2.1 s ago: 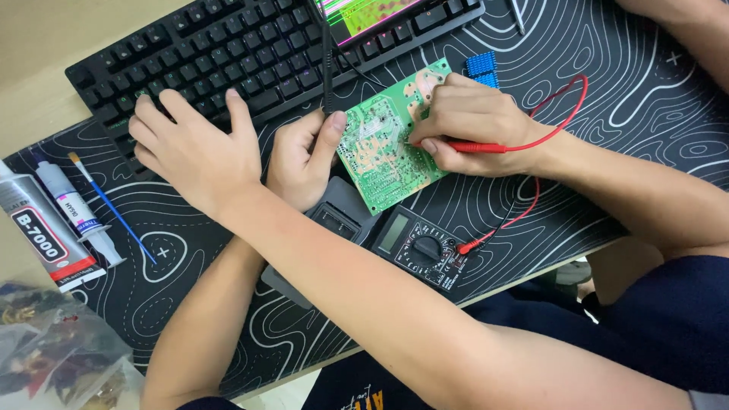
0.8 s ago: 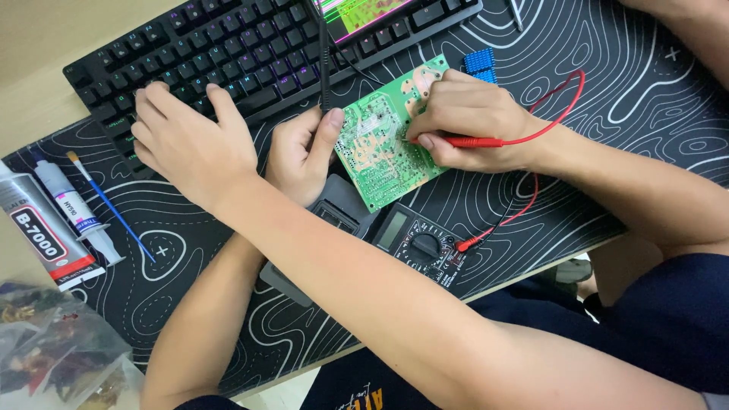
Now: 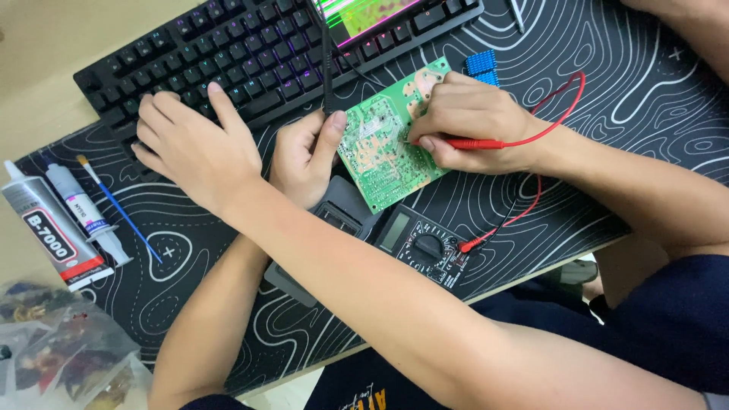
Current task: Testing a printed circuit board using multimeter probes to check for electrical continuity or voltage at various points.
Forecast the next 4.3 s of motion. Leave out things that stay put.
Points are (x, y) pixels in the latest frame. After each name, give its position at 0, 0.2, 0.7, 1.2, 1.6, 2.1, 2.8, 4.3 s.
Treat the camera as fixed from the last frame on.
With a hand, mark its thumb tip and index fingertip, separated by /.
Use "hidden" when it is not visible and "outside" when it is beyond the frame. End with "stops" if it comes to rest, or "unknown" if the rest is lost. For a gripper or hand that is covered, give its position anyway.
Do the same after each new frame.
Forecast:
red multimeter probe: (467, 143) (466, 144) (457, 172) (456, 202) (457, 161) (464, 143) (480, 112) (499, 62)
black multimeter probe: (328, 73) (327, 71) (328, 75) (320, 56) (323, 76) (322, 76) (312, 82) (310, 88)
left hand: (338, 116)/(326, 150) (338, 117)/(327, 150) (340, 117)/(324, 153) (340, 119)/(333, 153) (338, 115)/(334, 158) (338, 116)/(337, 157) (333, 131)/(317, 168) (331, 129)/(313, 167)
right hand: (422, 137)/(414, 141) (421, 138)/(414, 143) (411, 163)/(403, 156) (420, 186)/(412, 186) (416, 163)/(406, 150) (424, 145)/(429, 149) (446, 102)/(446, 119) (472, 43)/(451, 57)

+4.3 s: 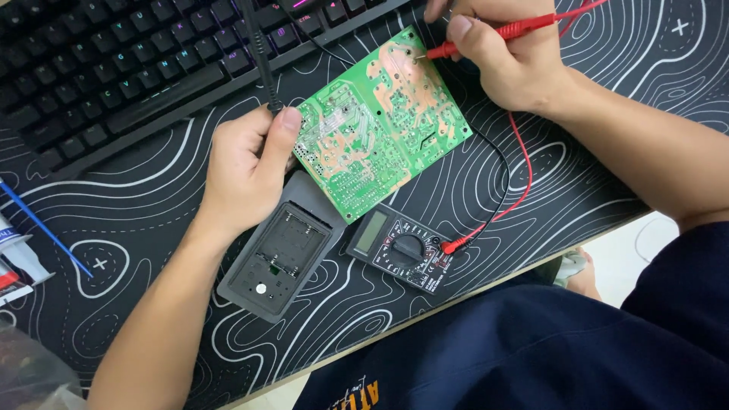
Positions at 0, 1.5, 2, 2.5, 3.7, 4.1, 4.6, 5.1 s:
red multimeter probe: (492, 35) (486, 52) (481, 55) (483, 58) (490, 79) (469, 112) (465, 157) (464, 161)
black multimeter probe: (264, 66) (245, 80) (241, 78) (234, 80) (241, 88) stops
left hand: (293, 117)/(274, 162) (290, 124)/(272, 175) (288, 122)/(271, 170) (275, 115)/(274, 180) (281, 128)/(277, 186) stops
right hand: (461, 12)/(435, 29) (449, 32)/(455, 64) (440, 41)/(444, 63) (443, 37)/(445, 63) (450, 65)/(460, 95) (435, 95)/(429, 121) (428, 147)/(428, 153) (428, 151)/(430, 153)

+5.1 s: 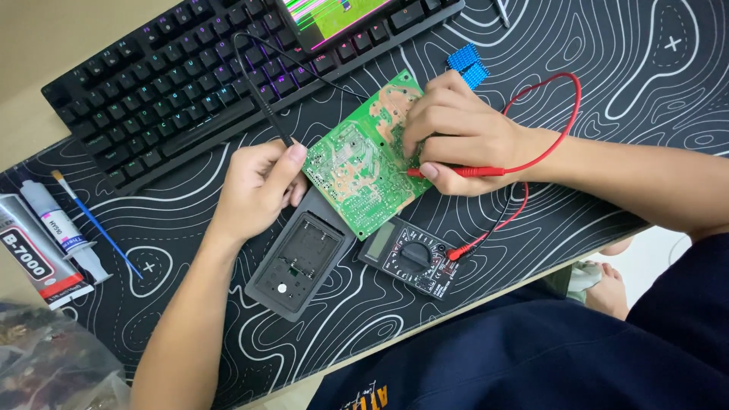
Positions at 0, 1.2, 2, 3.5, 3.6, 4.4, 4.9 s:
red multimeter probe: (459, 172) (483, 79) (461, 58) (465, 85) (466, 87) (461, 96) (459, 96)
black multimeter probe: (271, 116) (274, 116) (275, 120) (247, 173) (247, 173) (255, 154) (257, 152)
left hand: (302, 149)/(296, 196) (303, 149)/(291, 195) (300, 148)/(284, 193) (299, 177)/(292, 193) (299, 178)/(293, 193) (303, 172)/(299, 193) (303, 172)/(298, 192)
right hand: (425, 164)/(430, 166) (433, 85)/(436, 84) (435, 63)/(429, 73) (438, 91)/(433, 98) (437, 96)/(432, 103) (431, 105)/(427, 111) (429, 107)/(426, 113)

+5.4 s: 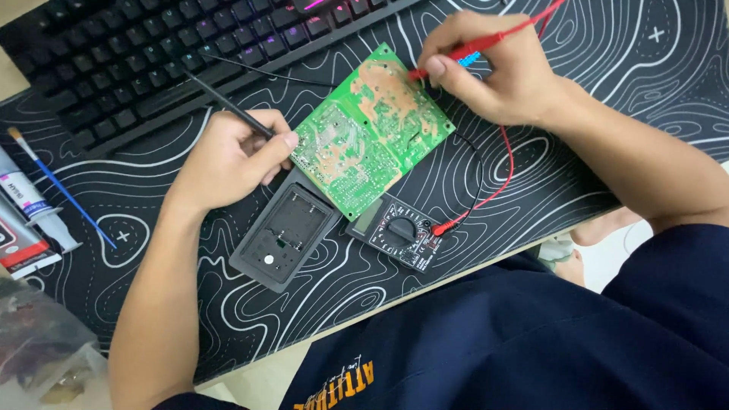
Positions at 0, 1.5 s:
red multimeter probe: (458, 55) (417, 6)
right hand: (428, 65)/(422, 65) (408, 40)/(423, 36)

